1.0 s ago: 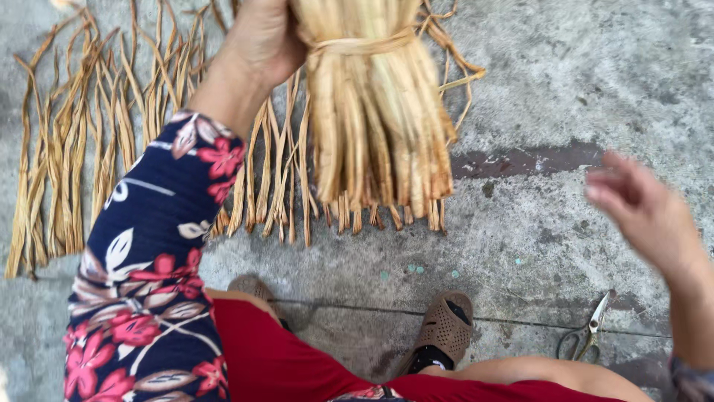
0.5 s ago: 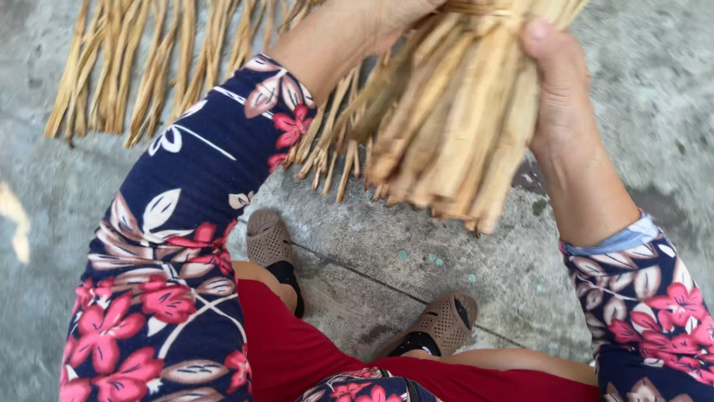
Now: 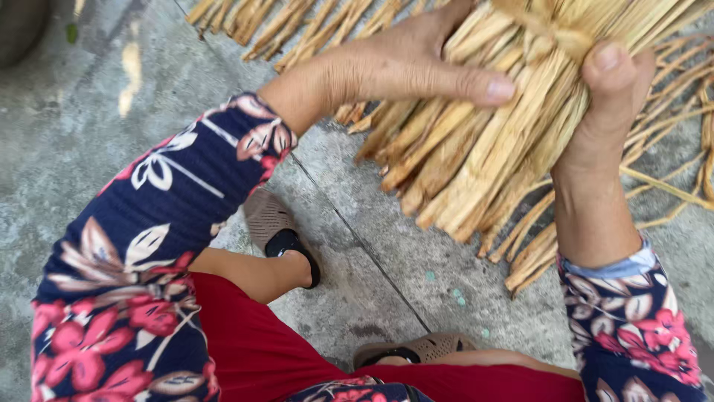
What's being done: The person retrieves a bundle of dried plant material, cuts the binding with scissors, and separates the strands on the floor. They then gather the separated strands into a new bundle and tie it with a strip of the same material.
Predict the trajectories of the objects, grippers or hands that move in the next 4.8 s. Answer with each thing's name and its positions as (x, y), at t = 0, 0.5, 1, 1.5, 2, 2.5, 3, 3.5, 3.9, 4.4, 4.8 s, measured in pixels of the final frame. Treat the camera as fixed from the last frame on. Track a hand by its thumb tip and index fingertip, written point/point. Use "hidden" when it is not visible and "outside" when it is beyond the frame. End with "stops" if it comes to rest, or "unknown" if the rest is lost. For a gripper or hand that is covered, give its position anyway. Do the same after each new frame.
bundle of dried plant stalks: (547, 56) (479, 4) (164, 15) (271, 85) (269, 93) (269, 95) (267, 87) (274, 88) (269, 88) (266, 97) (268, 98)
dried plant binding strip: (552, 33) (463, 14) (310, 89) (254, 116) (254, 116) (254, 116) (253, 123) (260, 125) (260, 127) (255, 125) (253, 123)
left hand: (510, 97)/outside (447, 84)/outside (139, 15)/outside (273, 130)/(262, 100) (278, 156)/(249, 115) (265, 161)/(252, 123) (266, 158)/(250, 120) stops
right hand: (608, 66)/(601, 9) (498, 35)/(499, 10) (279, 44)/(287, 15) (325, 170)/(325, 166) (301, 154)/(298, 140) (284, 142)/(283, 122) (285, 143)/(290, 131) (289, 132)/(290, 128) (286, 134)/(289, 132) (283, 135)/(287, 132) (280, 144)/(282, 135)

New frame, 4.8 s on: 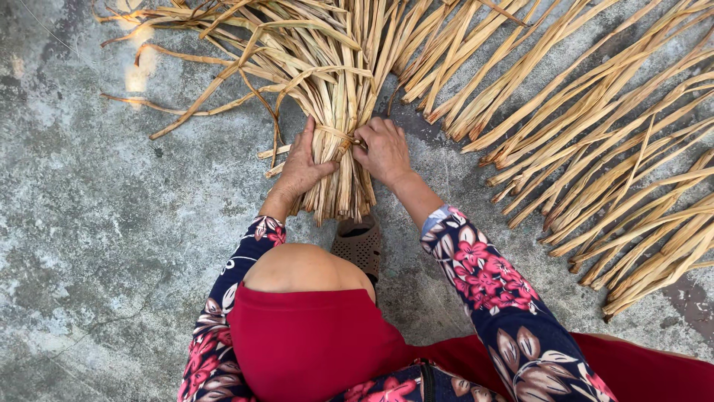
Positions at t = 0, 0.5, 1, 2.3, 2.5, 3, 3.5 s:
bundle of dried plant stalks: (335, 84) (334, 84) (336, 84) (349, 81) (349, 81) (349, 84) (356, 73)
dried plant binding strip: (340, 134) (338, 133) (348, 133) (378, 124) (331, 130) (249, 57) (249, 57)
left hand: (335, 169)/(306, 114) (336, 169)/(306, 116) (333, 167)/(305, 113) (359, 122)/(359, 126) (268, 121)/(268, 119) (327, 137)/(330, 127) (365, 167)/(379, 137)
right hand: (357, 149)/(360, 139) (357, 149)/(357, 145) (377, 133)/(370, 130) (428, 126)/(423, 116) (394, 145)/(394, 131) (370, 162)/(383, 149) (380, 161)/(392, 146)

